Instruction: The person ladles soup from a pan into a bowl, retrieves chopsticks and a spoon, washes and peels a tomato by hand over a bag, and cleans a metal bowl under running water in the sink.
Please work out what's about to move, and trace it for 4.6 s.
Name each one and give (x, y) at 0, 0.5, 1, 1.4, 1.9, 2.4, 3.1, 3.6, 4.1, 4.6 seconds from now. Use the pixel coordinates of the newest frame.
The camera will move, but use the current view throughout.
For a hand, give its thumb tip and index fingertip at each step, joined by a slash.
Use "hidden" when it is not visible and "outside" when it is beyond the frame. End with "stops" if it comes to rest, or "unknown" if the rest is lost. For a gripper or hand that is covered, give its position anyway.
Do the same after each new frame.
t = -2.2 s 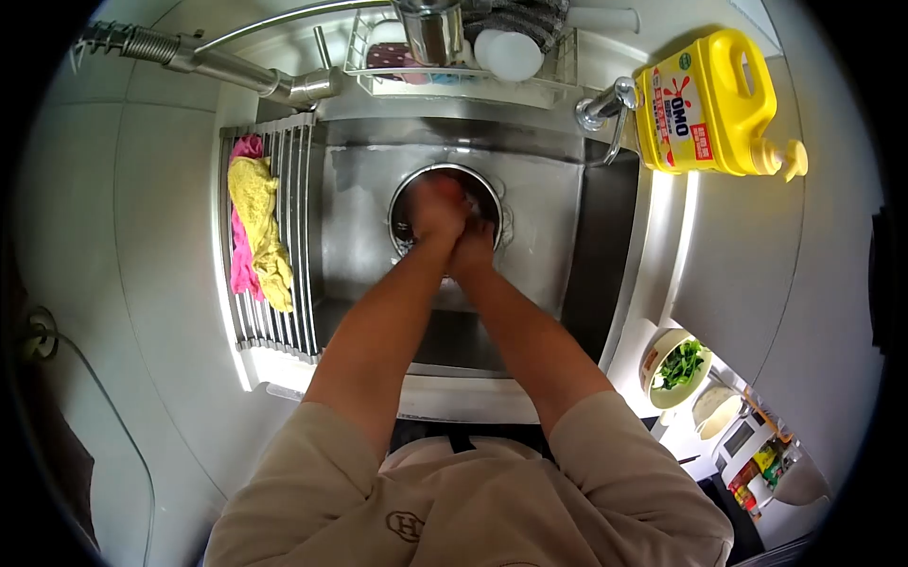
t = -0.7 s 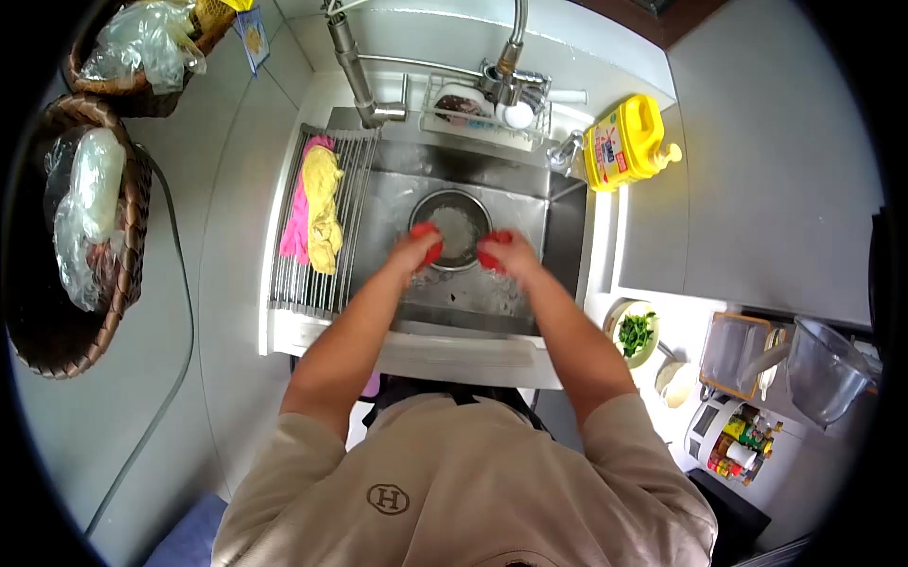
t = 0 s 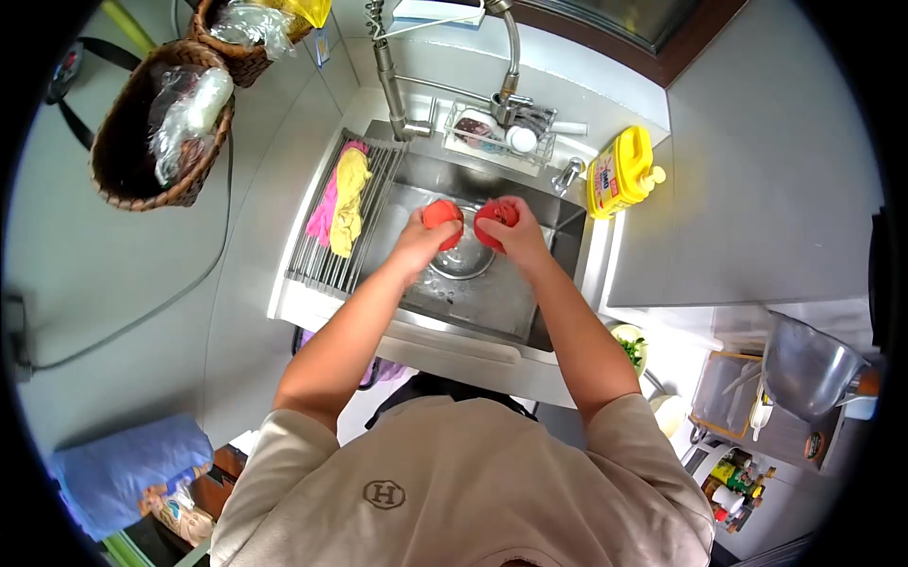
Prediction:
red tomato: (443, 223) (416, 255) (393, 283) (339, 265) (323, 265) stops
red tomato: (497, 223) (489, 236) (498, 273) (464, 276) (387, 288) (298, 386) (280, 399) stops
left hand: (459, 220)/(440, 210) (434, 255)/(413, 236) (409, 283)/(389, 275) (355, 281)/(320, 261) (332, 288)/(296, 269) (283, 393)/(293, 377) (271, 401)/(273, 382) (257, 395)/(278, 381) stops
right hand: (481, 222)/(496, 206) (471, 245)/(485, 218) (479, 277)/(491, 256) (447, 281)/(459, 257) (371, 293)/(382, 268) (297, 371)/(301, 352) (293, 396)/(296, 396) (294, 377)/(295, 375) (310, 366)/(309, 364) (282, 396)/(278, 382)

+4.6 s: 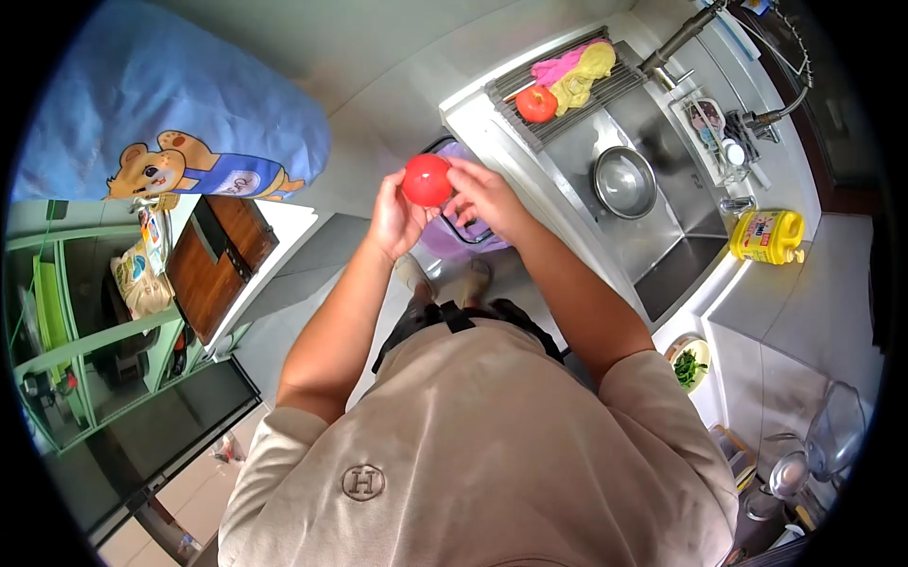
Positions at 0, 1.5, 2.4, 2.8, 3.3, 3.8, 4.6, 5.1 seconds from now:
red tomato: (427, 180) (418, 179) (403, 166) (410, 174) (417, 167) (402, 156) (402, 163) (410, 167)
left hand: (401, 167)/(431, 165) (419, 201)/(415, 151) (416, 183)/(392, 140) (410, 192)/(403, 144) (416, 195)/(418, 138) (410, 178)/(397, 127) (401, 183)/(396, 134) (405, 191)/(408, 137)
right hand: (449, 178)/(441, 165) (457, 168)/(457, 154) (453, 170)/(452, 178) (465, 179)/(467, 166) (447, 166)/(439, 150) (459, 164)/(459, 157) (449, 169)/(452, 159) (439, 161)/(442, 153)

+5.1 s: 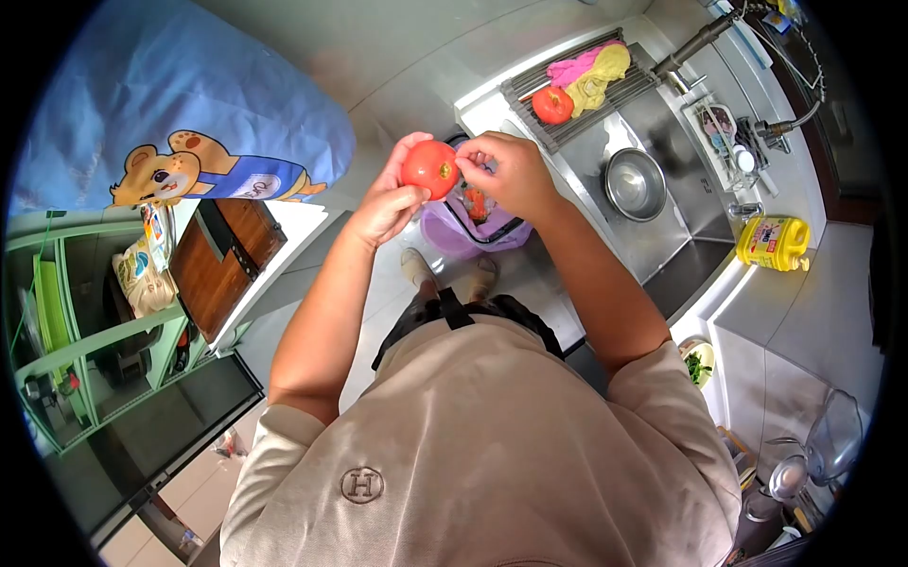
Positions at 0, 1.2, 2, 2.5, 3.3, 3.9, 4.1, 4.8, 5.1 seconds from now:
red tomato: (430, 169) (441, 163) (407, 180) (255, 263) (198, 278) stops
left hand: (428, 194)/(430, 138) (444, 186)/(436, 129) (400, 189)/(402, 151) (249, 277)/(237, 249) (186, 278)/(170, 267) (393, 216)/(398, 184) (457, 169)/(461, 139) (487, 114)/(486, 112) (481, 120)/(478, 118)
right hand: (463, 164)/(465, 156) (474, 170)/(476, 163) (488, 182)/(481, 160) (277, 263)/(276, 258) (195, 276)/(195, 272) (427, 211)/(432, 200) (531, 163)/(538, 150) (551, 119)/(567, 83) (545, 122)/(559, 85)

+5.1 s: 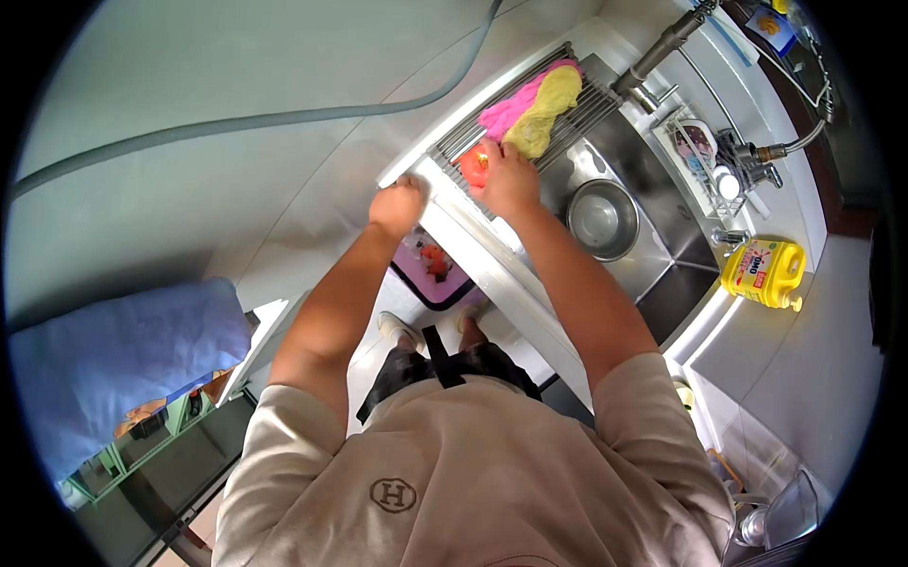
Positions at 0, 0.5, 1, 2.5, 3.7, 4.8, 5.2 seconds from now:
red tomato: (478, 166) (474, 168) (472, 169) (381, 258) (363, 261) (394, 261) (375, 246)
left hand: (411, 195)/(409, 191) (405, 211)/(408, 189) (400, 214)/(402, 210) (371, 271)/(371, 242) (349, 283)/(358, 243) (355, 253)/(397, 253) (351, 251)/(368, 234)
right hand: (476, 189)/(488, 141) (471, 196)/(493, 153) (457, 191)/(467, 150) (395, 269)/(398, 265) (405, 268)/(403, 251) (400, 304)/(368, 246) (378, 272)/(384, 260)

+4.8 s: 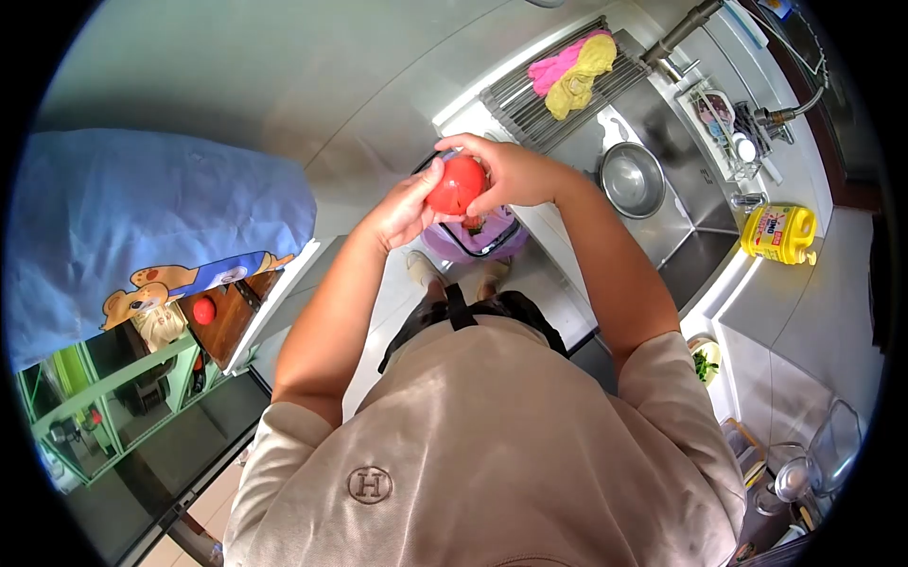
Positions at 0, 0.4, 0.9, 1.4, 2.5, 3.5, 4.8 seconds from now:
red tomato: (455, 184) (432, 172) (425, 169) (429, 170) (432, 173) (420, 175) (426, 188)
left hand: (433, 154)/(466, 170) (422, 160)/(433, 153) (425, 159)/(418, 147) (431, 162)/(420, 147) (426, 162)/(432, 149) (400, 165)/(426, 154) (405, 167)/(443, 166)
right hand: (475, 212)/(442, 155) (456, 176)/(462, 164) (453, 171)/(458, 164) (460, 178)/(467, 172) (460, 170)/(458, 169) (461, 173)/(461, 163) (459, 184)/(459, 178)

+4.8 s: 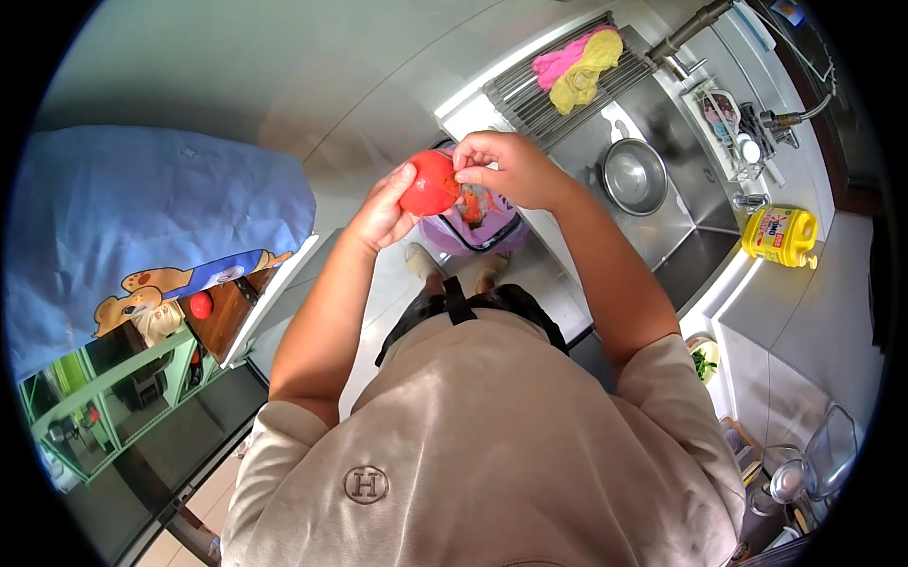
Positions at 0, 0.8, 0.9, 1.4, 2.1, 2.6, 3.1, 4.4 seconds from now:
red tomato: (428, 183) (433, 178) (434, 177) (430, 166) (409, 153) (394, 157) (414, 166) (431, 152)
left hand: (407, 160)/(446, 160) (420, 155)/(446, 154) (414, 151)/(445, 153) (402, 139)/(436, 142) (375, 133)/(414, 132) (389, 139)/(382, 136) (384, 143)/(418, 147) (425, 146)/(426, 132)
right hand: (463, 179)/(462, 173) (469, 179)/(474, 167) (469, 180)/(473, 168) (467, 190)/(470, 180) (474, 188)/(474, 182) (489, 153)/(485, 148) (456, 180)/(456, 168) (477, 157)/(480, 149)

